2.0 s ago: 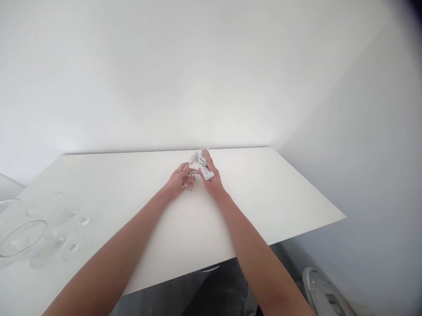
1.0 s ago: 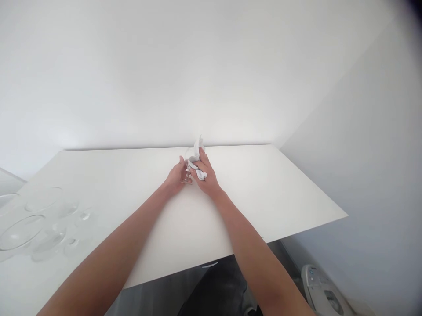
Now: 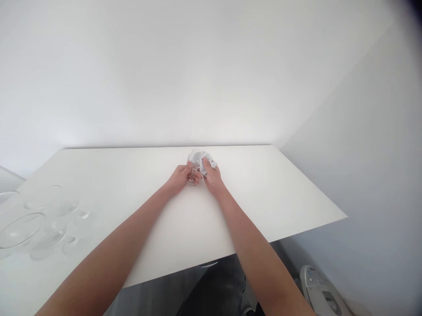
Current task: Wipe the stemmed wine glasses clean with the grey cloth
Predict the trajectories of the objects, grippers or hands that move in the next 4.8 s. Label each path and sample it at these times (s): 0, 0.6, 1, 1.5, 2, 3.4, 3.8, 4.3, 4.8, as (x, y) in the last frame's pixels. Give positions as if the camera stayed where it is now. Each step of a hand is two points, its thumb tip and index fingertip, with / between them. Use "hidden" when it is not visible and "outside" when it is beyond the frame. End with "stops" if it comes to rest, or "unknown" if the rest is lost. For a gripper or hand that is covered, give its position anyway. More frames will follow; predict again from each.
grey cloth: hidden (207, 165) (202, 163) (200, 172) (194, 172) (194, 171) (193, 175) (193, 175) (198, 172)
stemmed wine glass: (195, 167) (199, 169) (197, 169) (193, 166) (184, 163) (185, 163) (186, 164) (187, 164) (190, 166)
left hand: (195, 161)/(201, 172) (198, 166)/(202, 184) (199, 166)/(196, 177) (188, 158)/(192, 155) (191, 166)/(188, 157) (186, 157)/(186, 152) (189, 159)/(189, 153) (186, 160)/(192, 151) (185, 155)/(189, 151)

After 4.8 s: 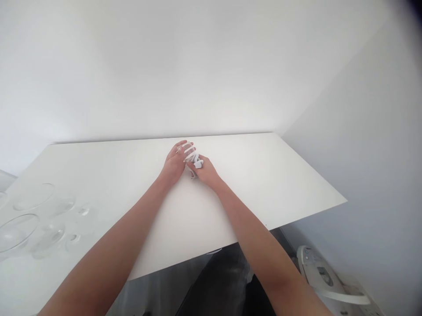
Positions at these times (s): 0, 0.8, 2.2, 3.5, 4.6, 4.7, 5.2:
grey cloth: (197, 163) (194, 166) (208, 161) (209, 156) (208, 157) (208, 156) (205, 161)
stemmed wine glass: (189, 157) (189, 155) (190, 151) (189, 148) (187, 148) stops
right hand: (184, 163)/(191, 165) (187, 161)/(189, 165) (205, 153)/(206, 155) (202, 155)/(207, 152) (202, 154)/(207, 156) stops

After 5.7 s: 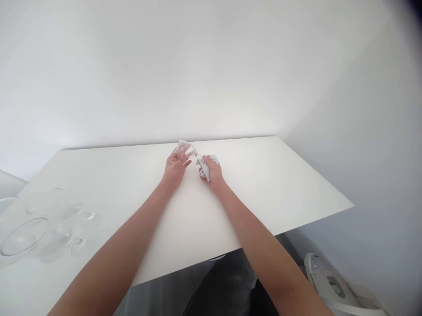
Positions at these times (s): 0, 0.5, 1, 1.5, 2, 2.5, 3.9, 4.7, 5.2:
grey cloth: (207, 168) (206, 168) (219, 161) (199, 169) (204, 167) (228, 159) (227, 178) (159, 210) (205, 168)
stemmed wine glass: (189, 151) (189, 151) (180, 150) (191, 157) (199, 155) (232, 151) stops
stemmed wine glass: (42, 241) (42, 241) (42, 241) (42, 241) (42, 241) (42, 241) (42, 241) (141, 189) (193, 152)
left hand: (186, 152)/(186, 145) (185, 151)/(186, 144) (179, 151)/(175, 140) (194, 159)/(192, 146) (196, 159)/(193, 143) (184, 150)/(194, 152) (182, 153)/(176, 168) unknown
right hand: (202, 155)/(204, 161) (202, 155)/(203, 162) (215, 153)/(217, 159) (192, 170)/(192, 170) (200, 169)/(198, 170) (225, 161)/(224, 164) (217, 175)/(222, 178) (141, 201)/(145, 201) (195, 163)/(196, 163)

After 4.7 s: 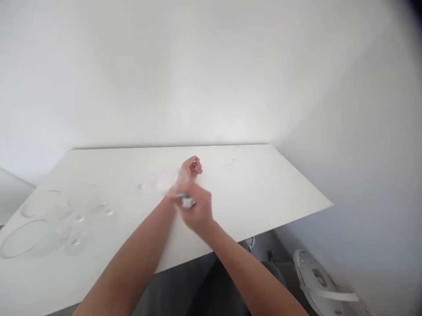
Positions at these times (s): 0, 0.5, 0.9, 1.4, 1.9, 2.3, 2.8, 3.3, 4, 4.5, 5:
grey cloth: (187, 202) (213, 169) (217, 169) (216, 170) (215, 171) (212, 166) (218, 160) (211, 165) stops
stemmed wine glass: (165, 185) (202, 155) (188, 156) (191, 157) (196, 158) (194, 158) (191, 158) (201, 159) stops
right hand: (173, 194)/(175, 194) (206, 164)/(206, 165) (224, 157)/(218, 155) (234, 156)/(218, 151) (229, 156)/(213, 154) (224, 156)/(220, 162) (220, 160)/(223, 160) (208, 172)/(216, 149) (222, 158)/(211, 152) (219, 160)/(213, 151) (214, 164)/(214, 150)

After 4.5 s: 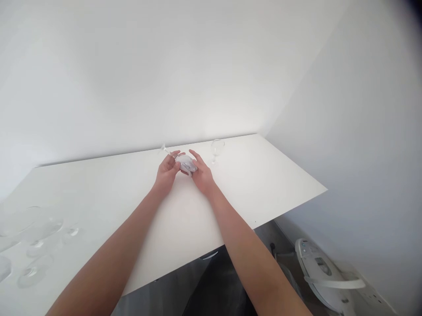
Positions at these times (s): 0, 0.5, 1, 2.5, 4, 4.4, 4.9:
grey cloth: (187, 164) (186, 164) (190, 162) (199, 167) (193, 160) (197, 161) (204, 160)
stemmed wine glass: (181, 161) (180, 161) (183, 160) (193, 170) (189, 167) stops
left hand: (181, 162)/(179, 153) (182, 165)/(182, 153) (185, 166)/(185, 156) (180, 177)/(193, 162) (188, 175)/(187, 151) (187, 172)/(193, 167) (183, 162)/(194, 162)
right hand: (193, 159)/(189, 150) (187, 164)/(190, 149) (196, 157)/(196, 148) (211, 156)/(202, 158) (189, 167)/(186, 164) (195, 163)/(193, 160) (201, 160)/(198, 160)

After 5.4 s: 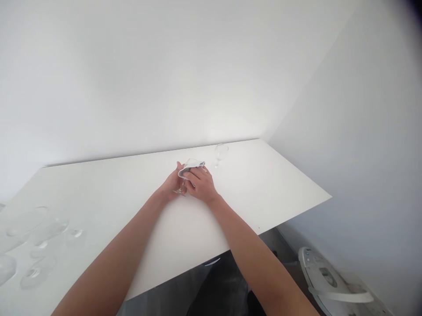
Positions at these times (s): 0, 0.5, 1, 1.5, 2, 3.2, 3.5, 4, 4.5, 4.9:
grey cloth: (191, 169) (203, 167) (195, 172) (196, 168) (189, 175) (190, 181) (202, 165) (197, 176) (190, 180) (202, 167)
stemmed wine glass: (189, 173) (191, 174) (185, 164) (185, 162) (185, 164) (179, 164) (174, 161) (183, 163) (179, 162) (184, 165)
left hand: (185, 162)/(194, 173) (184, 162)/(198, 173) (177, 159)/(190, 159) (183, 165)/(188, 159) (180, 162)/(187, 159) (171, 159)/(187, 160) (166, 159)/(175, 153) (177, 166)/(182, 155) (174, 168)/(178, 154) (185, 172)/(186, 157)
right hand: (189, 176)/(183, 175) (196, 171)/(193, 168) (197, 162)/(194, 163) (186, 172)/(193, 170) (184, 171)/(188, 171) (189, 169)/(193, 171) (206, 160)/(208, 164) (202, 161)/(200, 169) (194, 167)/(191, 172) (199, 165)/(199, 165)

